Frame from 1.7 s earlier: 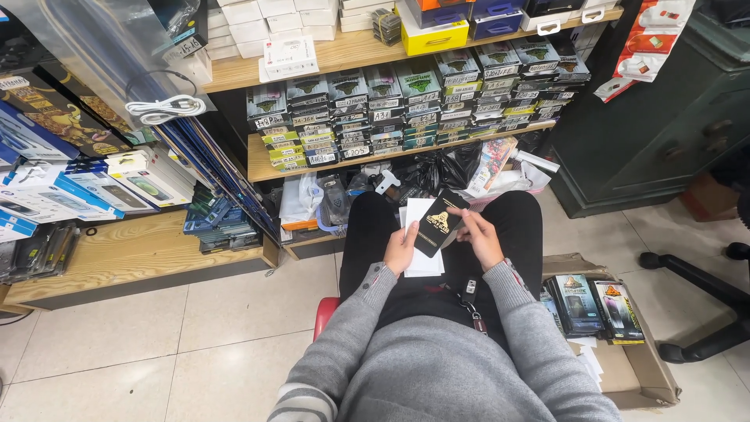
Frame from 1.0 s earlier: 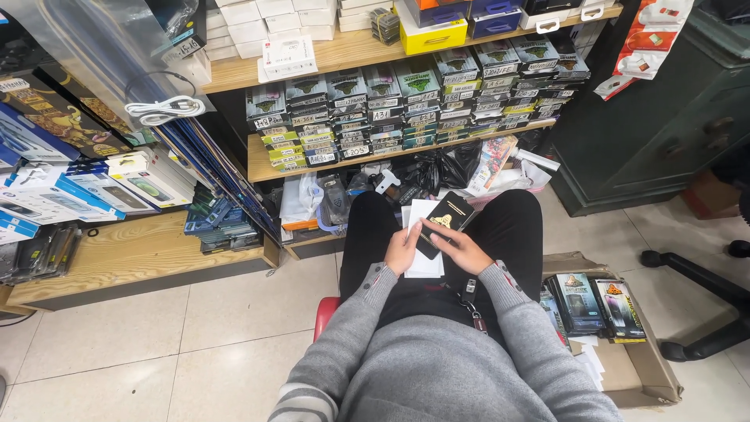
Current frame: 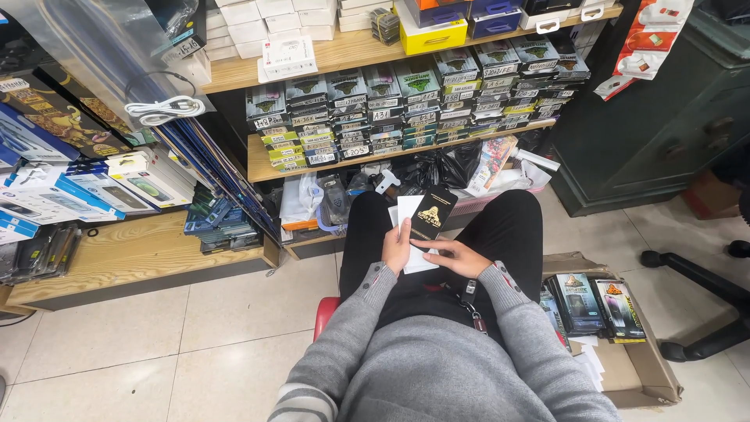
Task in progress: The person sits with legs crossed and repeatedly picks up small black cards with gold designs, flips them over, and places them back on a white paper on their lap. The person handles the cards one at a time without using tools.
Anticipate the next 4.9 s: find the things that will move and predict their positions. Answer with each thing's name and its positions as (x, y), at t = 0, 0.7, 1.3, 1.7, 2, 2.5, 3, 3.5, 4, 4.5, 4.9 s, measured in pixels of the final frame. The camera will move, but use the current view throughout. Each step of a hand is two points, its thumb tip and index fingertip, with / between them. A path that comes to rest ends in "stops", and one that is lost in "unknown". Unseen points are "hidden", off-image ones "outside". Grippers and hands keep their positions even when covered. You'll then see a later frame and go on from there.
black screen protector with gold logo: (431, 217) (440, 224) (429, 216) (434, 218) (441, 223) (443, 226) (485, 199) (479, 200) (468, 203) (457, 212) (459, 211)
white paper sleeve: (416, 252) (423, 258) (416, 252) (420, 255) (423, 258) (422, 260) (431, 256) stops
stack of white paper sleeves: (393, 216) (403, 217) (392, 216) (397, 216) (403, 216) (405, 216) (421, 218) stops
left hand: (410, 218)/(420, 231) (418, 219)/(423, 241) (406, 219)/(419, 229) (414, 219)/(425, 235) (418, 221)/(426, 239) (423, 219)/(429, 226) (439, 236)/(435, 236) stops
right hand: (424, 255)/(416, 244) (455, 215)/(460, 193) (424, 251)/(414, 245) (449, 221)/(438, 219) (467, 211)/(478, 189) (445, 226)/(446, 230) (485, 201)/(487, 204) (475, 209)/(476, 206) (468, 208)/(467, 207) (456, 216)/(454, 216) (459, 214)/(458, 216)

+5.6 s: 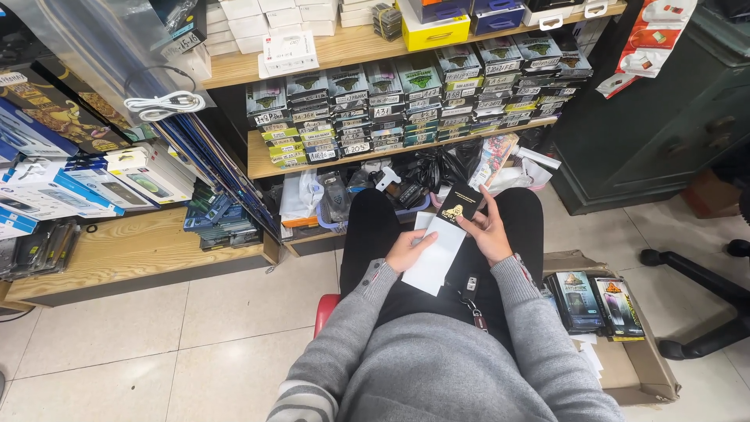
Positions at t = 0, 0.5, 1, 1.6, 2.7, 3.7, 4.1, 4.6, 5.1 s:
white paper sleeve: (435, 256) (428, 252) (428, 250) (440, 238) (577, 368) hidden hidden hidden hidden
stack of white paper sleeves: (422, 220) (415, 218) (412, 217) (419, 217) (435, 241) (434, 232) (435, 238) stops
left hand: (444, 235)/(445, 234) (435, 228)/(437, 229) (433, 227)/(435, 227) (437, 228)/(437, 226) (433, 224)/(447, 229) (436, 225)/(443, 218) (445, 231)/(445, 216) (432, 232)/(433, 216) (445, 236)/(435, 227)
right hand: (456, 219)/(479, 188) (451, 221)/(457, 205) (448, 226)/(447, 209) (456, 218)/(458, 211) (587, 376)/(592, 381) (632, 250)/(638, 248) (462, 204)/(464, 199) (448, 218)/(451, 209) (453, 209)/(452, 206)

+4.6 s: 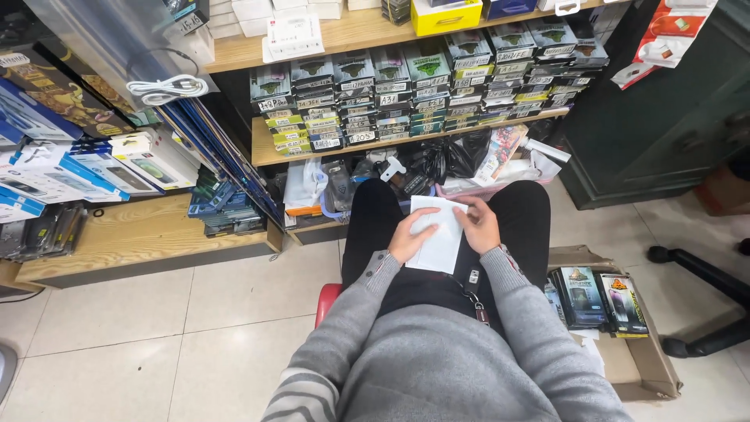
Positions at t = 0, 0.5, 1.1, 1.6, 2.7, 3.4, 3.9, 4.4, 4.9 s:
black screen protector with gold logo: hidden hidden (468, 202) (476, 198) (457, 202) (432, 186) (454, 197) stops
left hand: (438, 224)/(439, 208) (451, 229)/(441, 219) (452, 238)/(449, 233) (450, 233)/(448, 232) (443, 221)/(444, 230) (423, 208)/(430, 216) (440, 219)/(442, 226) stops
right hand: (455, 210)/(459, 201) (461, 201)/(460, 198) (478, 192)/(474, 195) (484, 193)/(486, 200) (471, 198)/(494, 170) (434, 229)/(425, 217) (479, 192)/(474, 179) (447, 209)/(449, 182) (457, 205)/(444, 201)

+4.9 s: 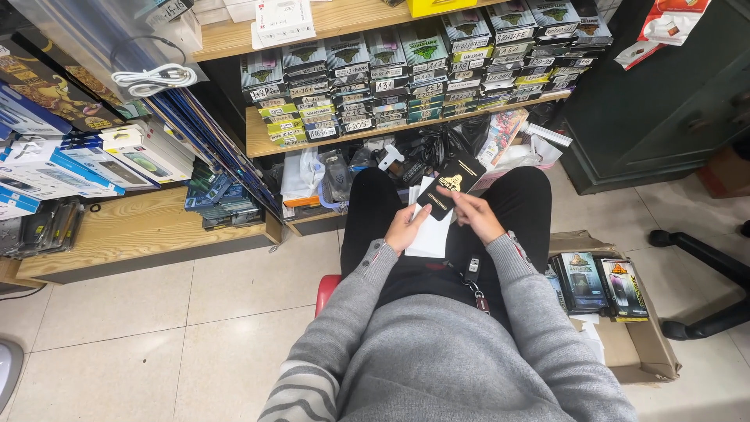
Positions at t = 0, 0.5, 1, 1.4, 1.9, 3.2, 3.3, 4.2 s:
right hand: (454, 193)/(441, 190) (468, 182)/(478, 158) (430, 215)/(424, 191) (447, 194)/(436, 191) (473, 180)/(480, 158) (462, 187)/(451, 185) (470, 183)/(459, 178) (437, 203)/(430, 183)

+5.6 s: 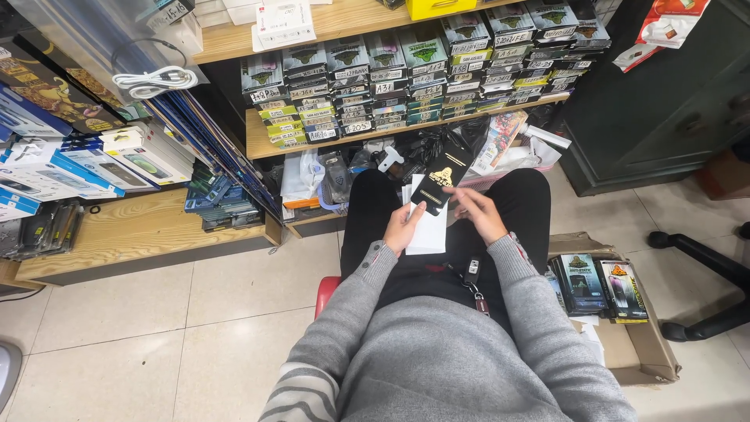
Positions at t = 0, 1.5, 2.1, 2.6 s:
black screen protector with gold logo: (442, 179) (454, 192) stops
right hand: (460, 192)/(447, 190) (472, 181)/(470, 164) (434, 206)/(433, 177) (442, 201)/(431, 195)

